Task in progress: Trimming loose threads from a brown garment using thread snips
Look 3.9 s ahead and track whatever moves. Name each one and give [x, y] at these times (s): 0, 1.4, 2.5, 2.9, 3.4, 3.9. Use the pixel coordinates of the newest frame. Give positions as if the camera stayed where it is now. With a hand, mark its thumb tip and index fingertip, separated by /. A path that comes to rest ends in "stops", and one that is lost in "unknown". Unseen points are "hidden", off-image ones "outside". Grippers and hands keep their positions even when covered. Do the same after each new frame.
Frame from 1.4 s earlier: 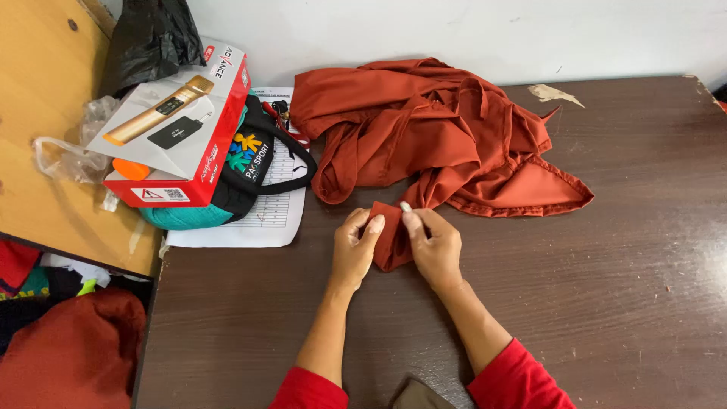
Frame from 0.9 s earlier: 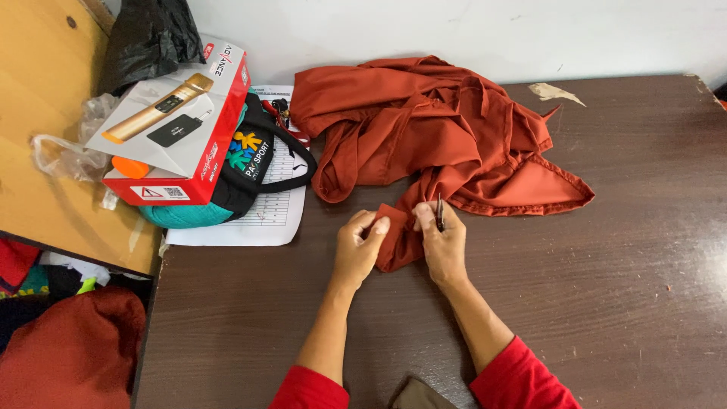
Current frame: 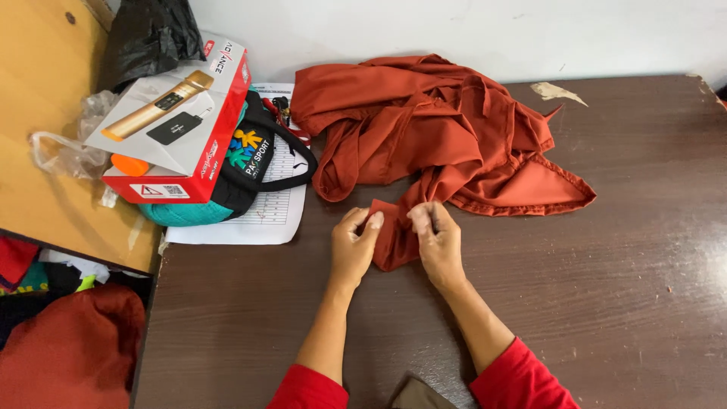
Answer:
metal thread snips: [434, 222] [428, 227] [399, 221] [403, 209] [430, 217] [463, 213]
left hand: [380, 218]/[382, 217] [374, 215]/[378, 219] [381, 221]/[388, 210] [386, 220]/[384, 206] [368, 206]/[380, 245] [420, 243]/[424, 245]
right hand: [416, 207]/[409, 214] [415, 212]/[412, 220] [390, 223]/[397, 216] [406, 208]/[399, 196] [397, 226]/[400, 213] [451, 234]/[447, 237]

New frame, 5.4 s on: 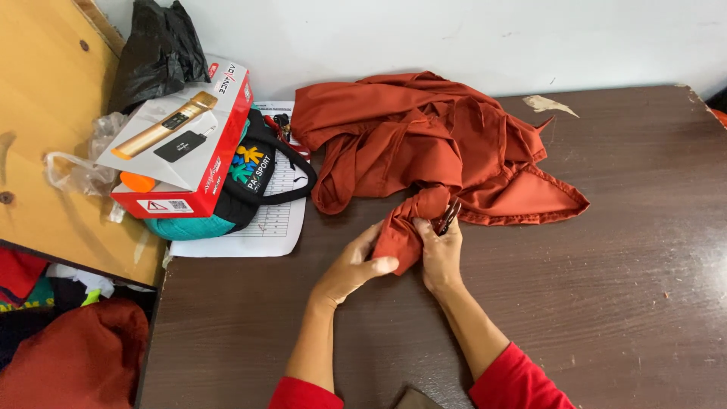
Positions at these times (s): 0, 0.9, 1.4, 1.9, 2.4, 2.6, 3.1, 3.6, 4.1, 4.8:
rust-brown garment: [426, 150] [425, 150] [425, 152] [429, 151] [412, 180] [416, 180] stops
metal thread snips: [448, 217] [434, 214] [490, 236] [573, 201] [502, 238] [525, 236] [497, 221] [488, 221] [490, 219] [456, 239]
left hand: [405, 267]/[400, 219] [347, 231]/[355, 207] [349, 224]/[352, 209] [343, 227]/[331, 207] [271, 234]/[256, 220] [297, 218]/[271, 205] [424, 222]/[400, 193] [400, 235]/[403, 231] [392, 337]/[394, 339] [400, 225]/[399, 226]
right hand: [412, 215]/[424, 206] [418, 211]/[418, 211] [480, 251]/[473, 239] [553, 210]/[555, 192] [495, 245]/[487, 245] [507, 240]/[497, 219] [474, 219]/[465, 218] [469, 218]/[461, 220] [467, 213]/[459, 215] [439, 231]/[436, 233]

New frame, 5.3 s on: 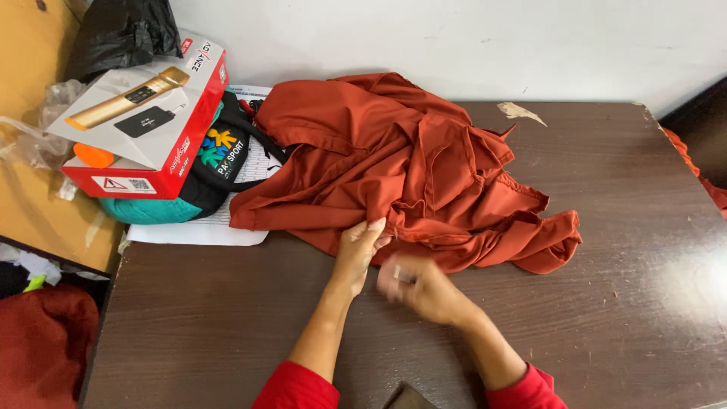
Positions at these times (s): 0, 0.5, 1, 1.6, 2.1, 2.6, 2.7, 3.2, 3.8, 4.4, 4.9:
metal thread snips: [402, 275] [426, 247] [426, 278] [448, 249] [445, 250] [531, 196] [538, 208] [470, 246] [436, 250] [406, 254] [406, 255]
left hand: [385, 219]/[390, 218] [383, 220]/[390, 226] [393, 229]/[388, 220] [405, 254]/[405, 246] [394, 248]/[396, 245] [386, 234]/[389, 234] [392, 239]/[395, 238] [388, 255]/[389, 250] [386, 245]/[384, 242] stops
right hand: [379, 285]/[377, 284] [405, 238]/[407, 231] [408, 290]/[398, 269] [423, 251]/[422, 257] [442, 258]/[442, 239] [524, 198]/[540, 190] [531, 197]/[542, 194] [441, 248]/[441, 253] [422, 237]/[411, 244] [409, 262]/[411, 251] [407, 266]/[410, 255]

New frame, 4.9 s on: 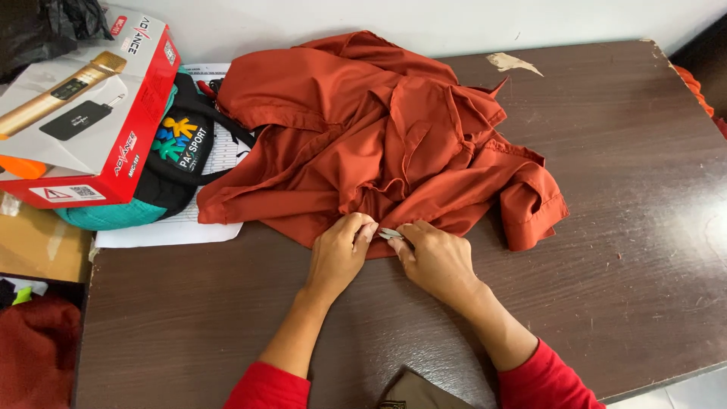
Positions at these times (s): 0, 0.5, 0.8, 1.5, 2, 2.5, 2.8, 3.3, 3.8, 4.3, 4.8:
metal thread snips: [393, 235] [385, 237] [398, 229] [378, 232] [362, 232] [379, 220] [393, 221] [397, 221] [372, 216] [367, 217] [356, 219]
left hand: [374, 225]/[373, 224] [372, 225]/[373, 225] [358, 213]/[361, 219] [339, 203]/[345, 207] [340, 202]/[345, 206] [340, 204]/[345, 214] [357, 224]/[334, 209] [335, 216]/[333, 213] [352, 224]/[332, 210] [338, 215]/[338, 215] [342, 219]/[342, 220]
right hand: [394, 247]/[399, 234] [387, 244]/[392, 236] [397, 240]/[402, 225] [380, 246]/[383, 226] [372, 242]/[368, 229] [378, 228]/[379, 212] [389, 227]/[392, 215] [394, 229]/[397, 217] [372, 225]/[374, 207] [367, 225]/[369, 210] [359, 225]/[361, 219]

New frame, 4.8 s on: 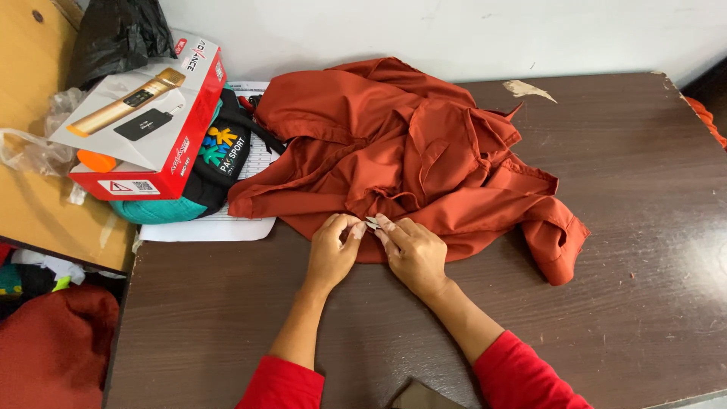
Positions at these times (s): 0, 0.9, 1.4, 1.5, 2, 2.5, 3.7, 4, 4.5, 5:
metal thread snips: [376, 225] [375, 228] [404, 211] [412, 216] [418, 244] [429, 261] [410, 249] [413, 245] [419, 233] [417, 240]
left hand: [363, 225]/[362, 226] [358, 222]/[357, 223] outside outside/[249, 398] [366, 194]/[365, 186] [362, 203]/[362, 219] [395, 234]/[394, 240] [393, 236]/[393, 238] [392, 235]/[393, 239] [383, 227]/[388, 234]
right hand: [378, 231]/[380, 225] [378, 233]/[380, 229] [404, 218]/[406, 204] [399, 219]/[410, 204] [408, 253]/[403, 238] [418, 275]/[408, 266] [400, 248]/[402, 242] [404, 247]/[403, 245] [398, 238]/[399, 241] [406, 249]/[414, 235]

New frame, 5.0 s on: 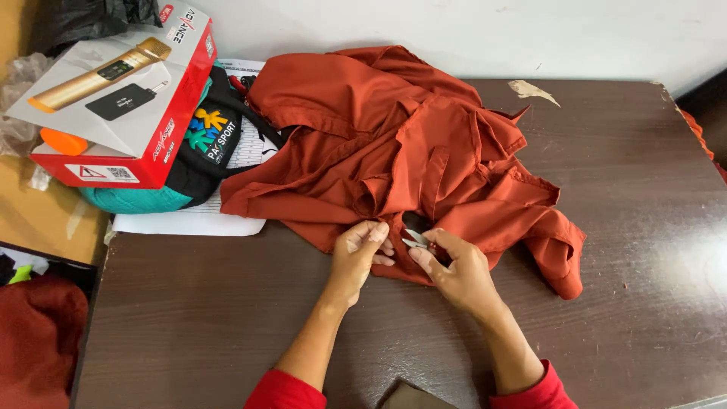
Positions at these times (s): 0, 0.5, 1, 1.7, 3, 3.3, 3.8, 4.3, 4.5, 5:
rust-brown garment: [387, 164] [390, 163] [391, 165] [410, 155] [416, 157] [420, 168] [416, 167] stops
metal thread snips: [421, 242] [413, 243] [436, 246] hidden [463, 236] [488, 231] [445, 263] outside [584, 329] [465, 226]
left hand: [387, 227]/[391, 234] [394, 230]/[398, 238] [399, 237]/[403, 242] [341, 220]/[342, 216] [381, 244]/[382, 240] [372, 228]/[370, 225] [364, 223]/[358, 223] [361, 221]/[355, 222] [344, 219]/[342, 215] [228, 307]/[215, 291]
right hand: [411, 252]/[418, 236] [403, 251]/[410, 238] [402, 254]/[408, 228] [457, 220]/[456, 212] [467, 249]/[468, 240] [469, 236]/[472, 245] [415, 258]/[419, 241] [599, 361]/[592, 365] [453, 287]/[437, 285] [445, 221]/[450, 234]

